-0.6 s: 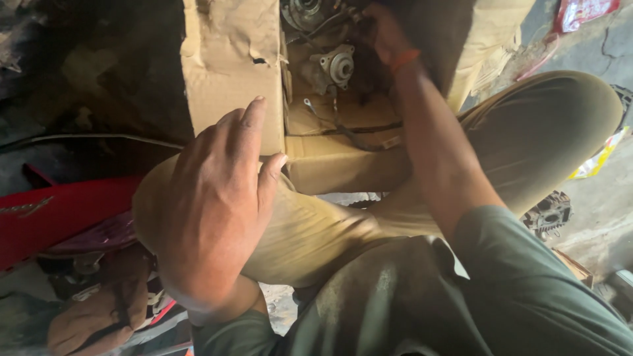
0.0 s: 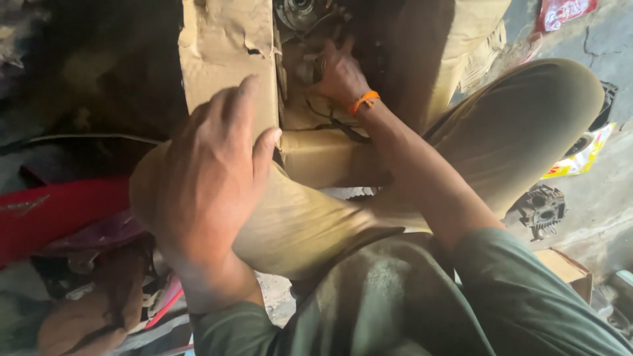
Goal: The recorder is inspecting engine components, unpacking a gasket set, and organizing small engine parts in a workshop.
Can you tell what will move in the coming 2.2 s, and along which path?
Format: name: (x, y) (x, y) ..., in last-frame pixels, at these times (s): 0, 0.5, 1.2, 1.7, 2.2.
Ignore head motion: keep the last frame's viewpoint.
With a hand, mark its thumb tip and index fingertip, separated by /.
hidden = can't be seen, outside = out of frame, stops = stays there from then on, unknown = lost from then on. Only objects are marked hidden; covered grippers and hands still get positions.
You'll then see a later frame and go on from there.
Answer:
metal starter motor with cable: (319, 69) (313, 78) (304, 92) (296, 86) (296, 86)
small dark metal engine part: hidden hidden hidden (360, 58) (367, 85)
left hand: (276, 130)/(250, 77) (274, 137)/(250, 81) (263, 139)/(237, 83) (254, 133)/(223, 78) (262, 140)/(234, 86)

